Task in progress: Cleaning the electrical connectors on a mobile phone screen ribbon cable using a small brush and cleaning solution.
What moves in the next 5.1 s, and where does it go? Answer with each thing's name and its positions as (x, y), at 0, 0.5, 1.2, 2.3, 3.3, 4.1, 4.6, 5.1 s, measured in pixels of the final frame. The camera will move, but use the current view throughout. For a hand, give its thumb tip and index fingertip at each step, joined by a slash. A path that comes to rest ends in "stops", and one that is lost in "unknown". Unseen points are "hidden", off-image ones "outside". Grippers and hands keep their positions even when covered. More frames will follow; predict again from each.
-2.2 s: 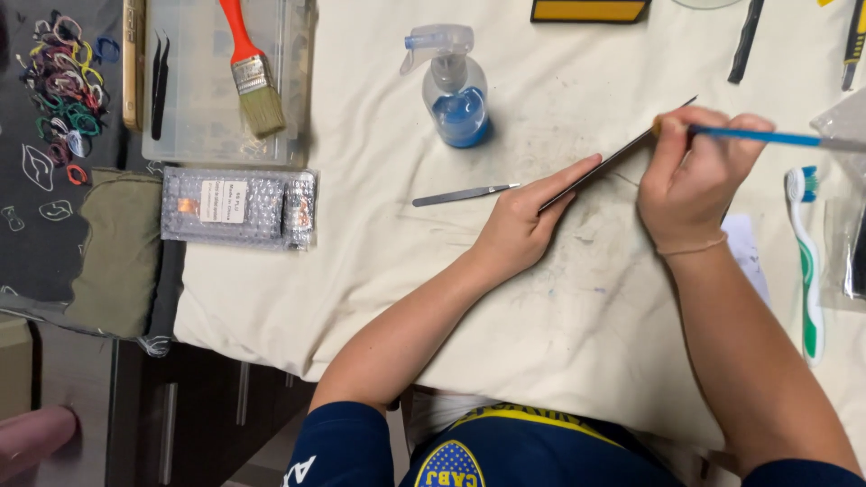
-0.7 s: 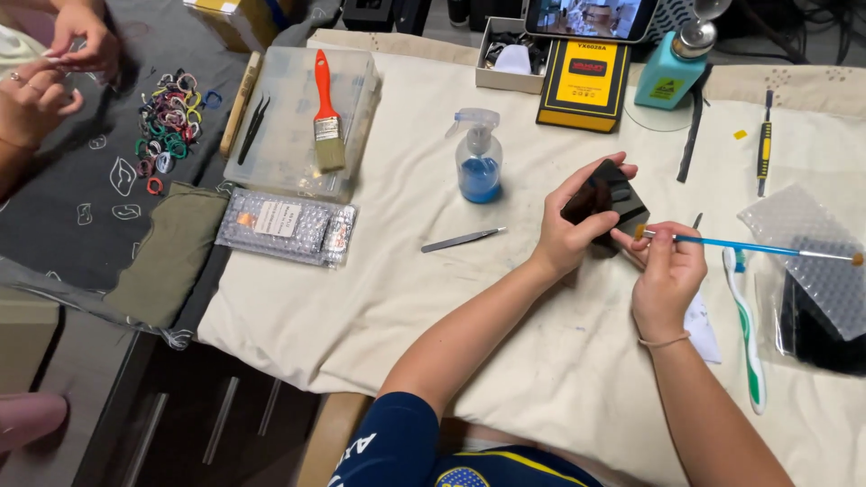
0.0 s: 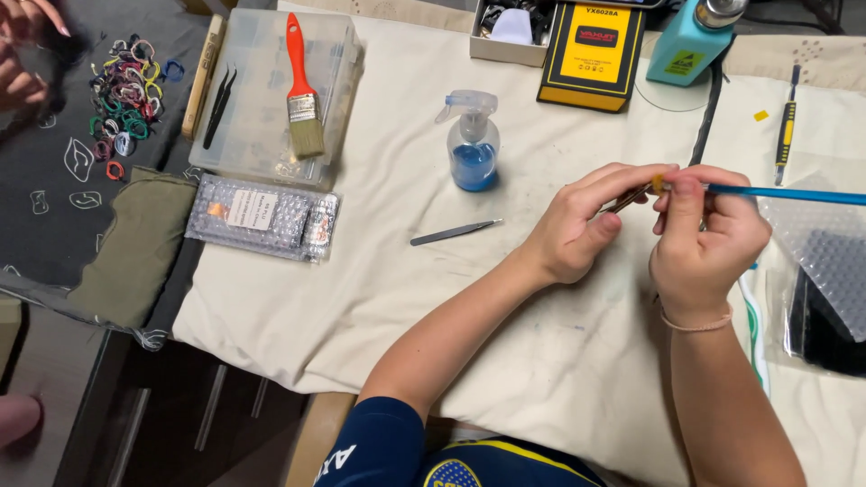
phone screen panel: (624, 200) (626, 201) (634, 191) (632, 196) (641, 209) (635, 204) stops
thin blue brush: (798, 195) (783, 198) (745, 242) (752, 216) (770, 186) (762, 214) (744, 244) (743, 238)
left hand: (619, 218)/(668, 170) (609, 202)/(669, 168) (607, 193)/(669, 171) (600, 209)/(672, 173) (615, 221)/(676, 181) (609, 214)/(677, 180) (614, 212)/(676, 183) (617, 219)/(678, 185)
right hand: (689, 173)/(675, 179) (685, 177)/(672, 185) (639, 207)/(627, 210) (660, 201)/(647, 205) (714, 173)/(699, 180) (683, 193)/(666, 201) (650, 218)/(632, 224) (653, 215)/(635, 229)

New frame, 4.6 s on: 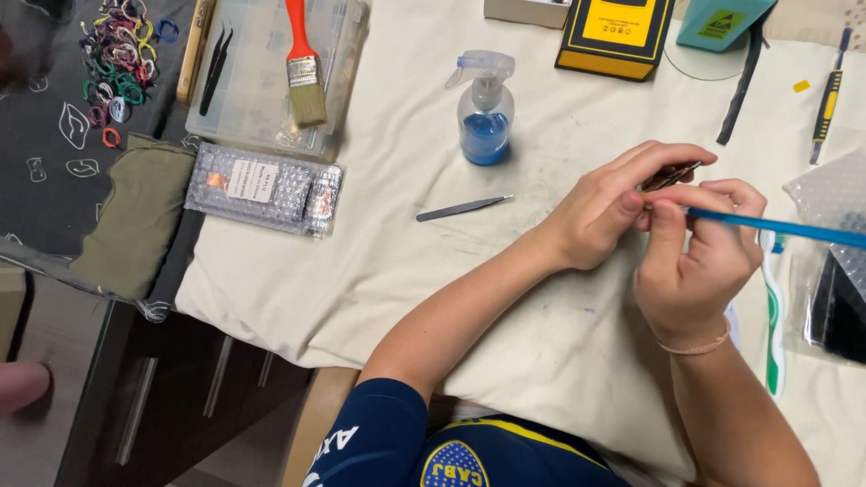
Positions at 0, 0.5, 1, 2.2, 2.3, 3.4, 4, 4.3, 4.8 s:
phone screen panel: (664, 177) (665, 177) (667, 178) (664, 176) (663, 178) (625, 159) (618, 180) stops
thin blue brush: (778, 227) (778, 221) (799, 198) (792, 193) (792, 194) (741, 203) (800, 172) (785, 156) (776, 134)
left hand: (637, 190)/(706, 158) (641, 197)/(707, 161) (655, 194)/(709, 163) (654, 189)/(708, 159) (651, 190)/(704, 159) (599, 193)/(640, 140) (575, 209)/(598, 180) (578, 209)/(607, 184) (576, 212)/(610, 185)
right hand: (675, 197)/(654, 203) (678, 193)/(656, 209) (726, 173)/(709, 185) (710, 172)/(688, 184) (711, 171)/(695, 181) (698, 151)/(713, 147) (770, 139)/(716, 145) (743, 134)/(698, 150) (707, 136)/(692, 143)

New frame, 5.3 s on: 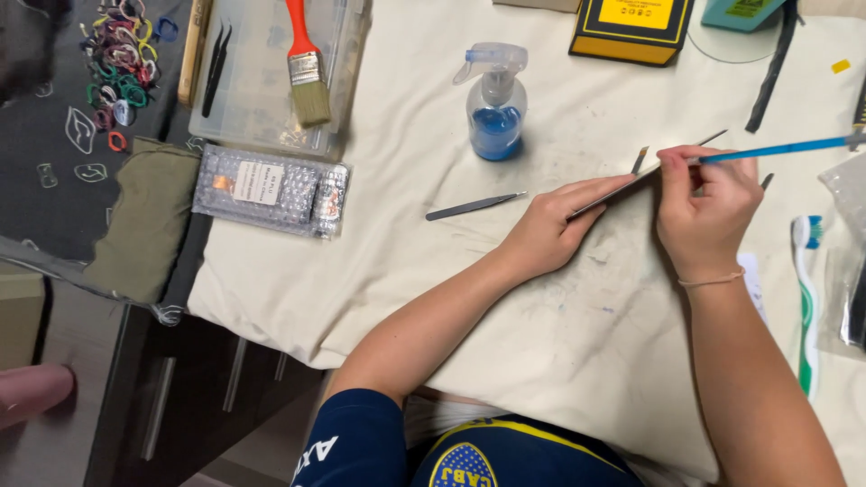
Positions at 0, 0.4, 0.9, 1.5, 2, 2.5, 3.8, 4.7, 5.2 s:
thin blue brush: (771, 150) (772, 168) (713, 205) (670, 222) (704, 208) (709, 212) (827, 147) (824, 155) (786, 164)
right hand: (675, 150)/(671, 181) (657, 163)/(651, 181) (604, 194)/(604, 193) (583, 206)/(593, 209) (609, 193)/(616, 198) (615, 188)/(620, 196) (733, 133)/(718, 144) (728, 139)/(710, 151) (684, 158)/(671, 183)

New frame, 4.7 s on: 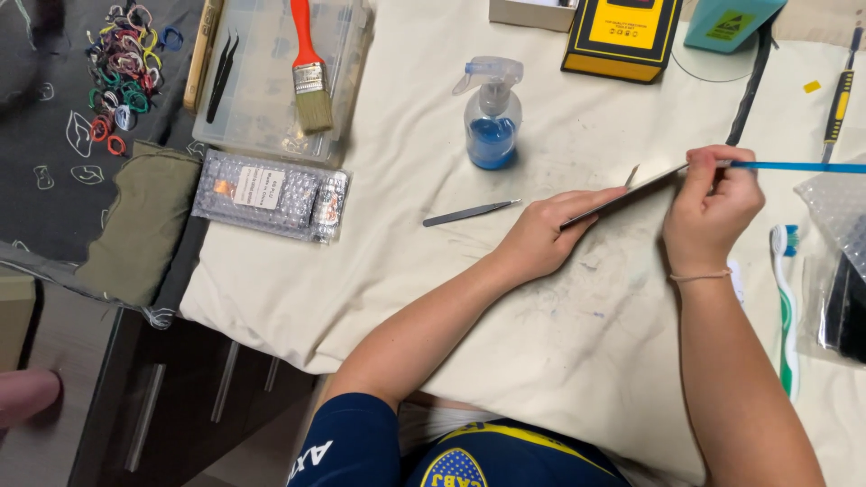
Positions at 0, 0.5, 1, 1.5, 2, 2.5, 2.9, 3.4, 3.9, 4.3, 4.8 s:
thin blue brush: (798, 166) (763, 174) (705, 215) (657, 245) (693, 223) (683, 226) (728, 213) (797, 150) (799, 177) (759, 195) (665, 243)
right hand: (710, 152)/(693, 163) (670, 168)/(657, 192) (613, 188)/(613, 203) (572, 211)/(578, 217) (588, 206)/(588, 212) (590, 203)/(595, 212) (631, 180)/(629, 192) (708, 140)/(695, 151) (713, 149)/(699, 168) (655, 175)/(644, 181) (585, 207)/(587, 214)

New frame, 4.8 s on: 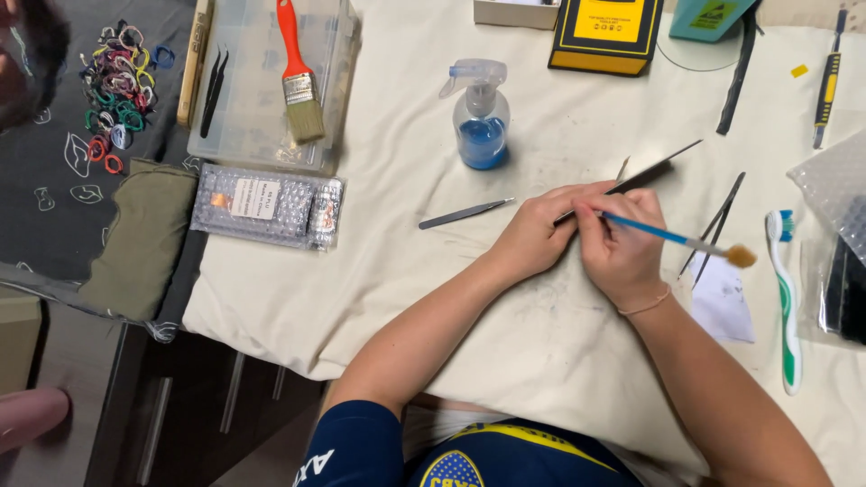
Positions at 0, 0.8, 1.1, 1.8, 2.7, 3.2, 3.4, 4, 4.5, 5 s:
phone screen panel: (631, 181) (643, 177) (659, 195) (656, 207) stops
thin blue brush: (660, 233) (720, 209) (734, 232) (860, 229) (830, 199) (806, 275) (795, 262) (798, 243) (821, 205) (831, 192)
left hand: (585, 208)/(609, 194) (578, 217)/(618, 193) (618, 271)/(629, 180) (637, 234)/(712, 173) (636, 213)/(698, 162) (651, 221)/(708, 171) (647, 214)/(706, 167) (620, 219)/(706, 164) (629, 216)/(702, 170) (630, 215)/(696, 164)
right hand: (579, 202)/(582, 208) (677, 158)/(728, 152) (674, 173)/(778, 157) (807, 167)/(787, 135) (724, 170)/(692, 176) (705, 217)/(678, 217) (677, 217)/(645, 223) (677, 208)/(647, 218) (719, 182)/(682, 190) (741, 171)/(704, 177)

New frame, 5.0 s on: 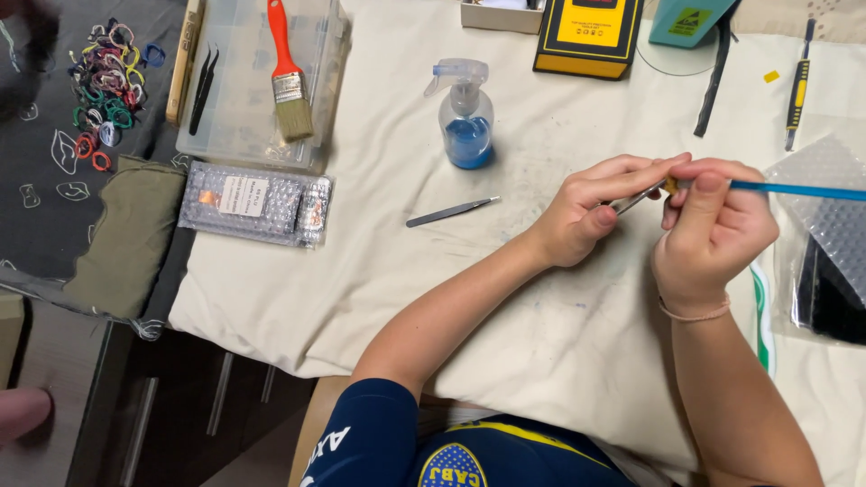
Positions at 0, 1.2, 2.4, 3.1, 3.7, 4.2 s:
thin blue brush: (798, 191) (753, 253) (795, 203) (762, 242) (746, 255) (757, 225)
left hand: (610, 210)/(674, 163) (588, 203)/(671, 159) (595, 206)/(670, 163) (591, 198)/(673, 160) stops
right hand: (716, 170)/(681, 176) (656, 212)/(632, 205) (719, 169)/(686, 175) (667, 198)/(640, 198) (643, 211)/(622, 204) (672, 186)/(646, 184)

